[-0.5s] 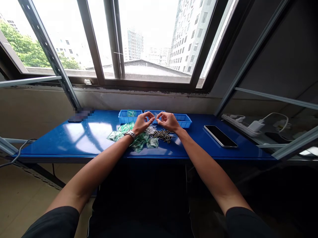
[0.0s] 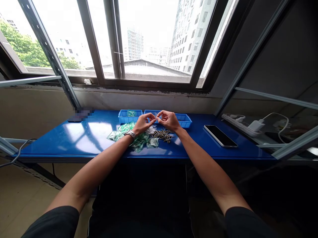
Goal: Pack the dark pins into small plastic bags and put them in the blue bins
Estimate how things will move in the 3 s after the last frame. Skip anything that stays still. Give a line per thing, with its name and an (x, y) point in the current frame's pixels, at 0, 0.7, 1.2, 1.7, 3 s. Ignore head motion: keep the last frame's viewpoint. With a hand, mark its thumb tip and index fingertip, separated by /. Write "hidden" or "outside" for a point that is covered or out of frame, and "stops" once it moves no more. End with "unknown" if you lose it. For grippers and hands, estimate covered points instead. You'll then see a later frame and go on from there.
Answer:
left hand: (157, 119)/(156, 121) (158, 120)/(156, 122) (157, 117)/(155, 120) (152, 114)/(152, 117) (153, 117)/(153, 119)
right hand: (156, 118)/(158, 119) (156, 119)/(158, 119) (155, 122)/(157, 122) (173, 114)/(174, 115) (164, 118)/(165, 120)

